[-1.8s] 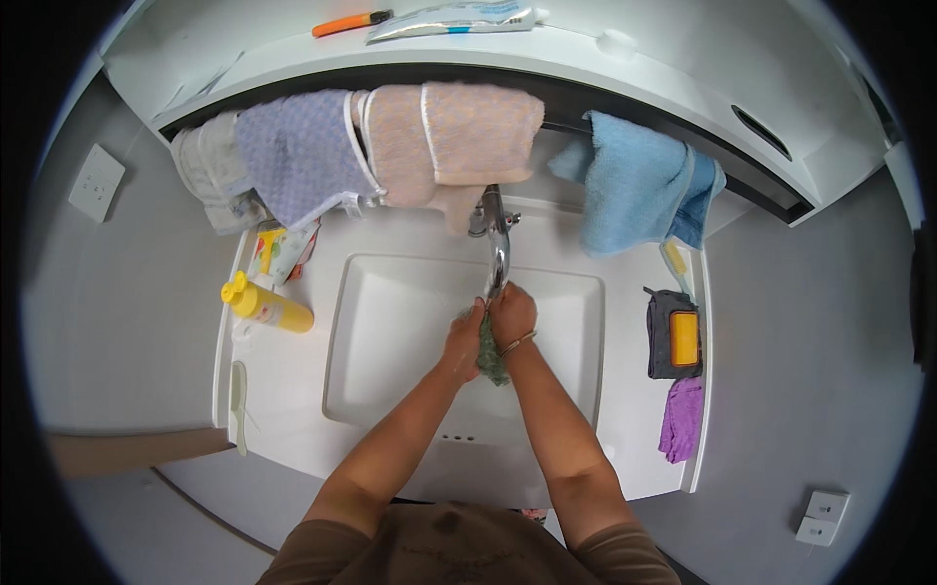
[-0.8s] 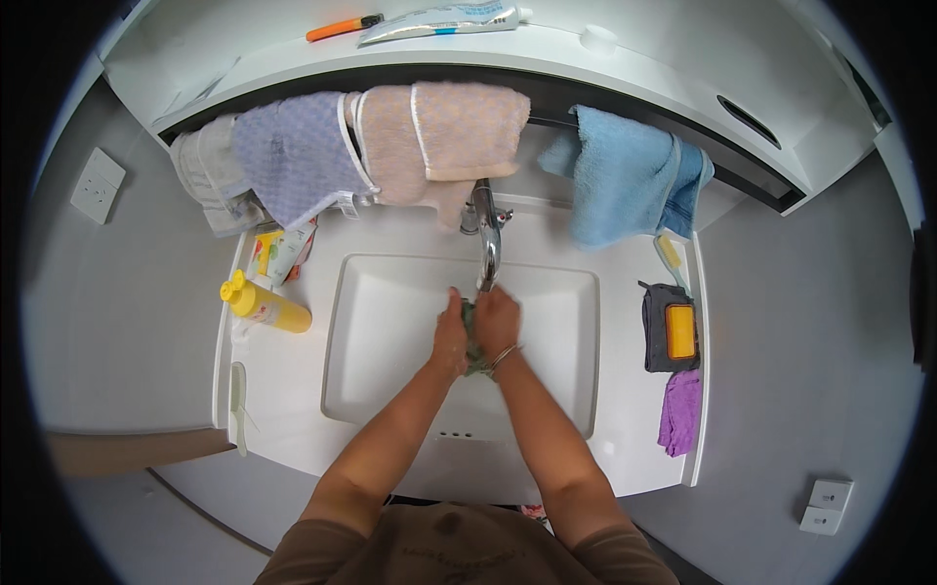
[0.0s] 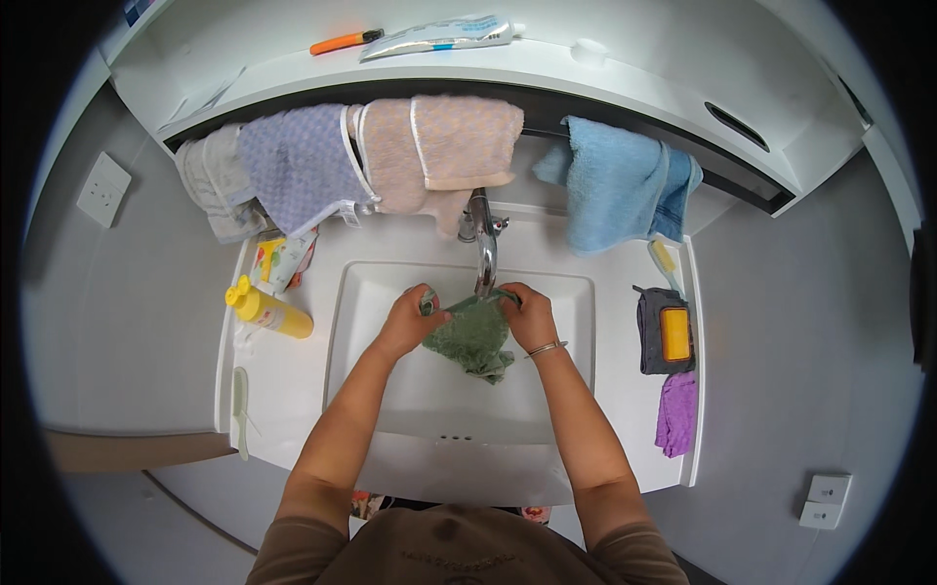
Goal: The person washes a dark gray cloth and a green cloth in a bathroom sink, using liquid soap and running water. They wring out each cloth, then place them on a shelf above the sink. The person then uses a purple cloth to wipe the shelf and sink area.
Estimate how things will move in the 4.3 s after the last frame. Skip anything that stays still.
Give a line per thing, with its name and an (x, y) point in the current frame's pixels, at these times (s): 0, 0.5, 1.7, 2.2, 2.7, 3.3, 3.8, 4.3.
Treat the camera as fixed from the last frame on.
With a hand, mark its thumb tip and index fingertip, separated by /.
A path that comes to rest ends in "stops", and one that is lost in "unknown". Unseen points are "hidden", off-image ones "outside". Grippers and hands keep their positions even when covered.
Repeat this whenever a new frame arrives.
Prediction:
green patterned cloth: (471, 335) (466, 323) (474, 343) (480, 347) (476, 328) (455, 328) (456, 322) (487, 328)
left hand: (447, 310)/(431, 308) (461, 303)/(467, 299) (471, 307)/(478, 315) (461, 306)/(472, 316) (481, 333)/(475, 320) (442, 308)/(444, 299) (428, 301)/(438, 294) (465, 307)/(472, 316)
right hand: (502, 304)/(501, 293) (471, 330)/(466, 319) (486, 300)/(484, 318) (489, 298)/(488, 318) (495, 297)/(488, 300) (481, 328)/(478, 308) (488, 321)/(484, 304) (470, 316)/(474, 322)

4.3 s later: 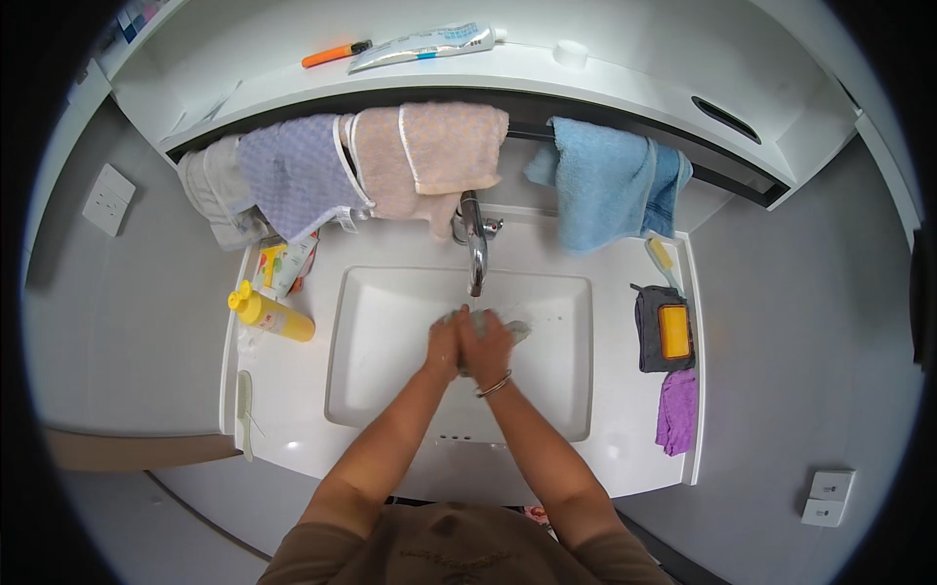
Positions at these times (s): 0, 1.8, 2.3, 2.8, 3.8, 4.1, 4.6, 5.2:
green patterned cloth: (483, 328) (469, 365) (460, 341) (475, 370) (496, 327) (459, 333) stops
left hand: (462, 307)/(469, 317) (460, 303)/(471, 315) (448, 316)/(468, 312) (463, 322)/(476, 318) (470, 357)/(469, 346) (453, 313)/(458, 303) (452, 305)/(461, 316) (430, 297)/(437, 312)
right hand: (466, 316)/(470, 323) (467, 309)/(470, 317) (488, 322)/(476, 324) (469, 315)/(473, 330) (509, 292)/(506, 286) (478, 323)/(479, 311) (462, 312)/(462, 324) (503, 281)/(495, 294)

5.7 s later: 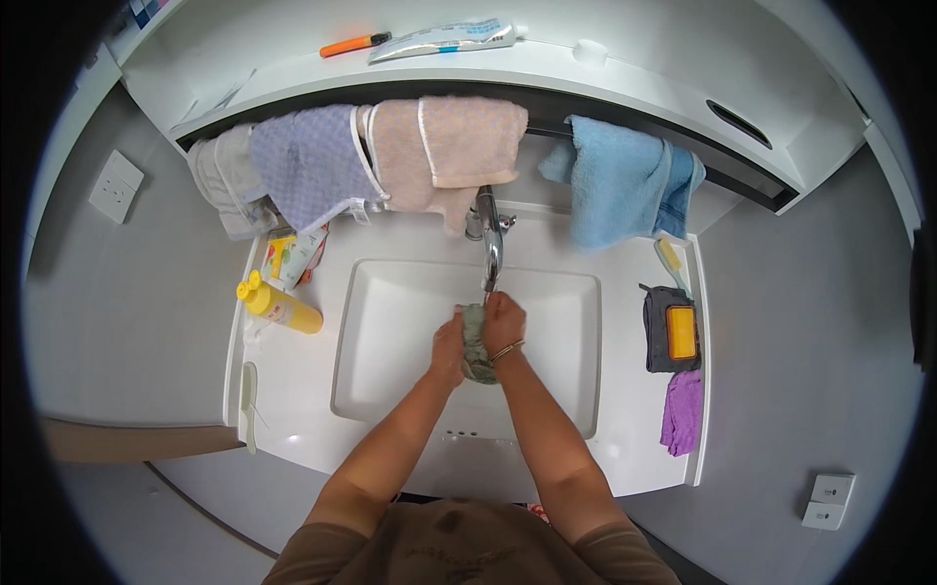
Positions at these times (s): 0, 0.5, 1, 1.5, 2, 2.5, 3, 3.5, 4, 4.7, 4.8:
green patterned cloth: (476, 344) (482, 324) (474, 326) (484, 332) (484, 348) (487, 331) (468, 338) (461, 322) (494, 336) (475, 314) (479, 316)
left hand: (452, 309)/(466, 314) (465, 295)/(477, 317) (445, 287)/(468, 294) (453, 324)/(486, 329) (481, 365)/(487, 345) (480, 348)/(479, 317) (467, 363)/(467, 348) (464, 345)/(468, 326) (497, 367)/(497, 343) (465, 332)/(470, 311) (470, 333)/(476, 314)
right hand: (480, 298)/(478, 312) (504, 326)/(508, 309) (490, 331)/(486, 316) (497, 315)/(505, 292) (505, 352)/(496, 308) (494, 347)/(501, 331) (495, 361)/(476, 314) (489, 336)/(473, 296) (506, 353)/(492, 299) (506, 277)/(501, 235) (507, 316)/(497, 262)

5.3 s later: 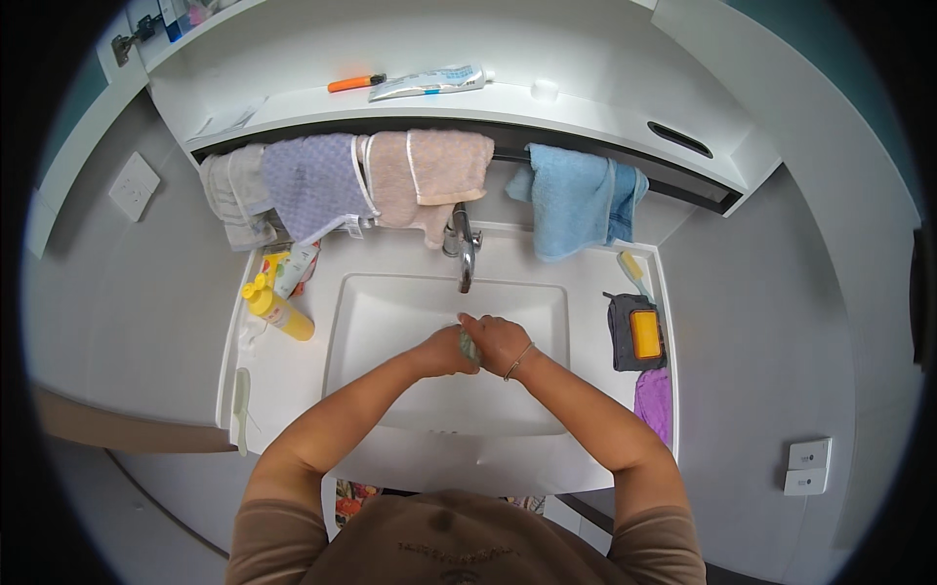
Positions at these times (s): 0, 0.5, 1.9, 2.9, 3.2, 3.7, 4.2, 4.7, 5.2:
green patterned cloth: (468, 345) (466, 341) (460, 353) (470, 342) (463, 335) (436, 360) (442, 337) (451, 358) (465, 371)
left hand: (478, 371)/(474, 352) (471, 358)/(467, 340) (457, 369)/(452, 351) (461, 353)/(467, 321) (442, 330)/(450, 314) (447, 344)/(446, 340) (402, 309)/(423, 310) (413, 339)/(421, 335) (449, 357)/(460, 353)
right hand: (476, 356)/(463, 318) (473, 355)/(466, 320) (471, 361)/(471, 346) (479, 358)/(484, 311) (487, 339)/(486, 313) (496, 360)/(483, 324) (517, 309)/(513, 301) (540, 305)/(536, 299) (484, 336)/(467, 335)

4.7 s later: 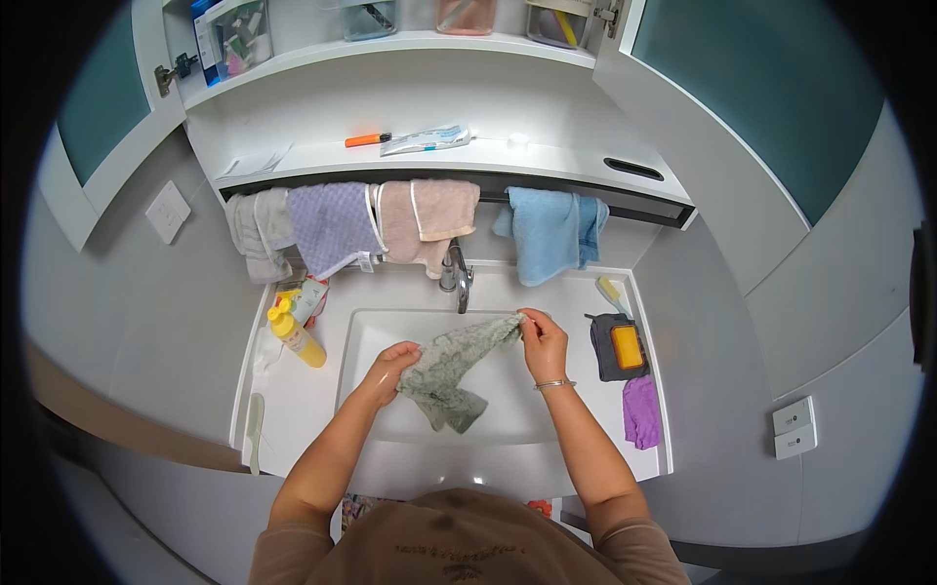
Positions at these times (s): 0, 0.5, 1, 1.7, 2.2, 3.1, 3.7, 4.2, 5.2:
green patterned cloth: (452, 370) (465, 385) (458, 388) (460, 342) (468, 357) (469, 367) (480, 364) (489, 326) (510, 346)
left hand: (418, 357)/(425, 353) (450, 369)/(460, 367) (436, 352)/(445, 337) (379, 320)/(377, 292) (391, 342)/(397, 324) (389, 345)/(390, 340) (409, 313)/(411, 315) (468, 339)/(471, 323) (475, 330)/(481, 319)
right hand: (525, 320)/(521, 315) (480, 355)/(464, 355) (482, 360)/(461, 358) (543, 311)/(542, 294) (540, 335)/(532, 321) (549, 351)/(547, 349) (555, 335)/(552, 334) (508, 357)/(499, 327) (538, 345)/(536, 347)

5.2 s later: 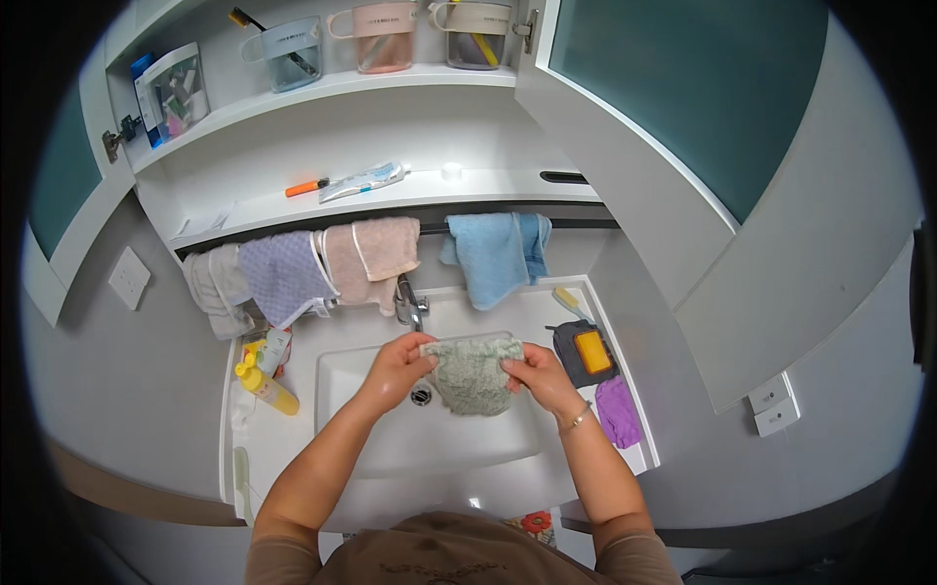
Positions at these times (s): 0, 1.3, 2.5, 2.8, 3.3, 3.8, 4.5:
green patterned cloth: (473, 373) (590, 269) (587, 235) (591, 239) (589, 250) (577, 237) (594, 239)
left hand: (436, 362)/(440, 350) (566, 249)/(566, 230) (573, 244)/(566, 210) (579, 255)/(581, 224) (577, 250)/(572, 221) (566, 253)/(578, 221) (575, 263)/(587, 225)
right hand: (500, 368)/(499, 369) (615, 255)/(620, 252) (604, 236)/(614, 218) (593, 245)/(604, 223) (592, 241)/(594, 224) (589, 260)/(598, 226) (598, 260)/(607, 227)

